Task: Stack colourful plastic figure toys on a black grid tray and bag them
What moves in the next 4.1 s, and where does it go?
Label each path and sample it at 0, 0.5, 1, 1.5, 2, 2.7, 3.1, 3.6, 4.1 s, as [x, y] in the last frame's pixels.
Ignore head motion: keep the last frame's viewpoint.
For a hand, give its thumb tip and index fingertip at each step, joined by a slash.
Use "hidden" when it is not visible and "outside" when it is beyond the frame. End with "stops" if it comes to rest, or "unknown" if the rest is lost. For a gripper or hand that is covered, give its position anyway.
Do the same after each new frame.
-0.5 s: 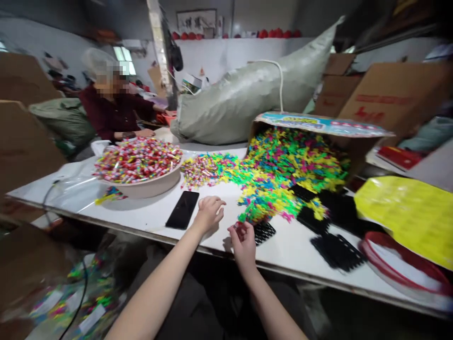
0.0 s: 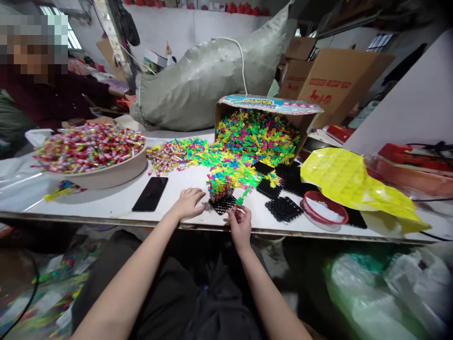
left hand: [206, 206]/[207, 195] [219, 210]/[211, 196] [219, 211]/[210, 196] [219, 212]/[210, 197] [220, 216]/[210, 200] [203, 200]/[204, 196] [220, 179]/[223, 163] [222, 192]/[229, 177] [224, 189]/[228, 181]
right hand: [231, 211]/[238, 207] [236, 207]/[238, 205] [234, 199]/[234, 198] [229, 197]/[230, 196] [227, 201]/[229, 200] [226, 198]/[227, 199] [227, 199]/[228, 199] [226, 200]/[230, 200] [238, 184]/[239, 183]

